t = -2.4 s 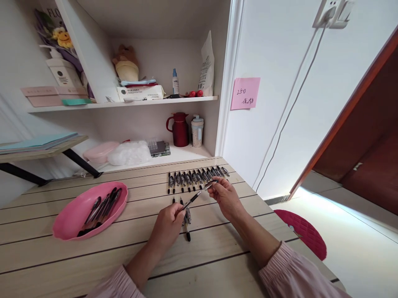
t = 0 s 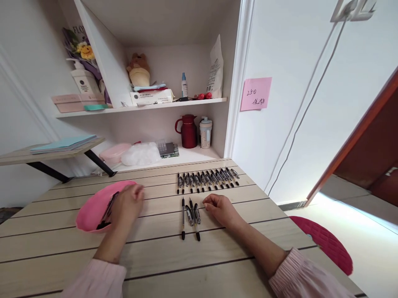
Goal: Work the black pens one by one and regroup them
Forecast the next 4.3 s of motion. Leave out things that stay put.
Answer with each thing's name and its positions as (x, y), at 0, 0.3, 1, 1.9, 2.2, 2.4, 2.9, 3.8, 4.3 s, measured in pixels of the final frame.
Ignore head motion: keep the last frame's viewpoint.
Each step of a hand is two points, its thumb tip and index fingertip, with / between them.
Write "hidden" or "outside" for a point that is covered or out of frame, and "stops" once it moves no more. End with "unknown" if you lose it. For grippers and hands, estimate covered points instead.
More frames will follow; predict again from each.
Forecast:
black pen: (195, 220) (195, 220) (199, 215) (187, 204) (195, 208) (197, 209) (200, 210) stops
left hand: (145, 194)/(146, 192) (193, 221)/(198, 221) (200, 224)/(195, 227) (185, 208)/(184, 203) (192, 218)/(198, 211) (194, 218)/(199, 215) (194, 219)/(200, 217) (196, 215)/(202, 211) (198, 217)/(204, 212)
right hand: (205, 206)/(203, 207) (205, 210)/(196, 212) (207, 216)/(199, 215) (207, 202)/(208, 202) (215, 191)/(213, 190) (218, 189)/(216, 184) (214, 197)/(211, 185) (213, 192)/(212, 196) (212, 194)/(212, 196)

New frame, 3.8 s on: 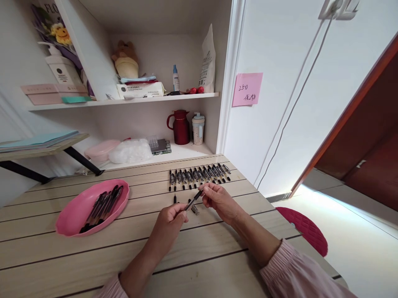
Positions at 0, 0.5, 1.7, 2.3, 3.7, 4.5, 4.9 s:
black pen: (190, 204) (192, 205) (192, 204) (190, 204) (182, 202) (191, 203) (189, 206)
clear and black pen cap: (194, 209) (194, 209) (194, 209) (194, 209) (198, 197) (202, 190) (196, 198)
small silver pen tip: (203, 190) (203, 193) (202, 191) (201, 191) (191, 187) hidden hidden
left hand: (187, 213)/(193, 208) (189, 215)/(195, 209) (189, 216)/(191, 206) (185, 216)/(191, 205) (183, 207)/(185, 203) (187, 213)/(190, 208) (188, 213)/(192, 206)
right hand: (204, 189)/(203, 193) (203, 190)/(203, 193) (203, 190)/(204, 195) (201, 191)/(204, 195) (200, 202)/(199, 202) (203, 189)/(202, 186) (196, 196)/(196, 193)

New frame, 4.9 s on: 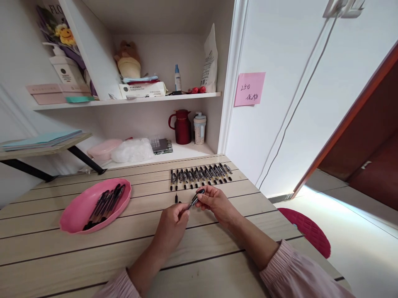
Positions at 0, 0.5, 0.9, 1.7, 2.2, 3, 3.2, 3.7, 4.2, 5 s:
black pen: (190, 205) (190, 206) (167, 189) hidden hidden hidden hidden hidden hidden hidden
clear and black pen cap: (198, 197) (197, 198) (171, 180) hidden hidden hidden hidden hidden hidden hidden
black pen: (177, 199) (177, 199) (177, 199) (177, 199) (175, 213) (167, 209) (167, 209) (174, 209) (178, 197) (181, 196)
clear and black pen cap: (182, 213) (182, 213) (182, 213) (182, 213) (182, 213) (186, 210) (187, 210) (191, 200) (188, 203) (189, 208)
left hand: (189, 212)/(194, 205) (187, 212)/(193, 208) (161, 197)/(166, 192) unknown
right hand: (198, 195)/(198, 193) (196, 198)/(196, 196) (196, 196)/(194, 196) (194, 200)/(193, 202) (188, 218)/(186, 210) (189, 217)/(187, 217) (194, 215)/(192, 215) (196, 208)/(196, 208) (193, 210)/(195, 209) (203, 209)/(198, 211)

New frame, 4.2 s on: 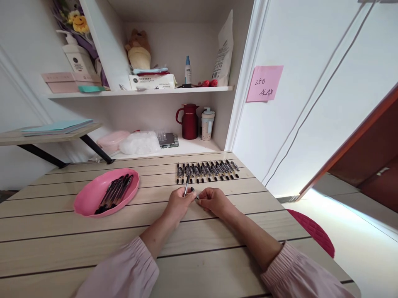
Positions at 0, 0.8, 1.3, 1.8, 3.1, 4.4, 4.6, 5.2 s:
black pen: (186, 189) (188, 189) (198, 195) stops
clear and black pen cap: (195, 195) (196, 200) (198, 203) (199, 204) (202, 206) stops
small silver pen tip: hidden hidden (211, 180) (210, 184) (209, 189) stops
left hand: (196, 194)/(194, 193) (196, 195)/(195, 198) (198, 207)/(197, 208) (198, 207)/(199, 209) (200, 201)/(201, 210) stops
right hand: (199, 203)/(201, 202) (209, 203)/(205, 204) (213, 180)/(214, 181) (212, 182)/(212, 182) (208, 185)/(211, 190) stops

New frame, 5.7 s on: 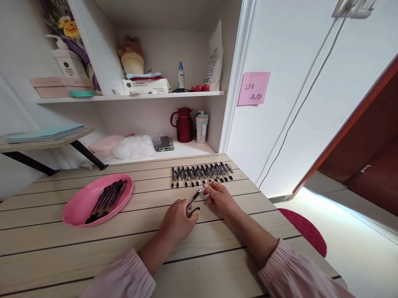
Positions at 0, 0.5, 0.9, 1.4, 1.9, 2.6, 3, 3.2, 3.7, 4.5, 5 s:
black pen: (193, 199) (185, 198) (194, 200) (193, 201) (188, 195) hidden hidden hidden hidden hidden hidden
clear and black pen cap: (195, 211) (197, 200) (208, 185) (201, 192) (194, 187) hidden hidden hidden hidden hidden hidden
black pen: (227, 171) (227, 171) (227, 171) (227, 171) (227, 171) (227, 171) (227, 171) (227, 171) (227, 170) (212, 182) (191, 193)
small silver pen tip: (202, 189) (189, 183) (202, 190) hidden hidden hidden hidden hidden hidden hidden hidden
left hand: (194, 212)/(193, 215) (194, 203)/(194, 208) (194, 205)/(197, 213) (195, 206)/(191, 215) (188, 201)/(192, 205) unknown
right hand: (204, 185)/(205, 191) (195, 199)/(196, 201) (213, 178)/(211, 179) (200, 188)/(200, 191) (199, 190)/(198, 193) (195, 197)/(195, 203) (195, 197)/(196, 204) (195, 198)/(196, 203) (231, 173)/(231, 177) (218, 182)/(216, 185) (233, 168)/(233, 165)

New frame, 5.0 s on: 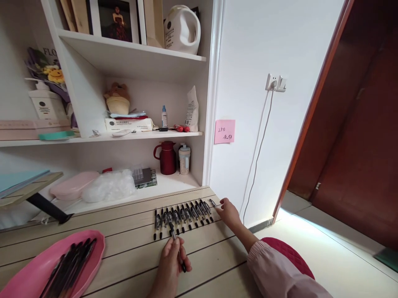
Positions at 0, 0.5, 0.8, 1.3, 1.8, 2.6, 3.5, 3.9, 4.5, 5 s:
black pen: (178, 250) (180, 250) (184, 238) (190, 242) stops
small silver pen tip: hidden hidden (208, 213) (198, 218) (197, 222) (197, 227) stops
left hand: (181, 239)/(183, 243) (182, 239)/(186, 244) (188, 241)/(190, 250) (192, 248)/(194, 256) (193, 250)/(196, 258) stops
right hand: (218, 209)/(219, 205) (222, 214)/(219, 206) (208, 213)/(206, 212) (198, 218)/(199, 213) (196, 225)/(196, 217) (197, 224)/(196, 228) (196, 225)/(196, 228) (196, 225)/(196, 227) stops

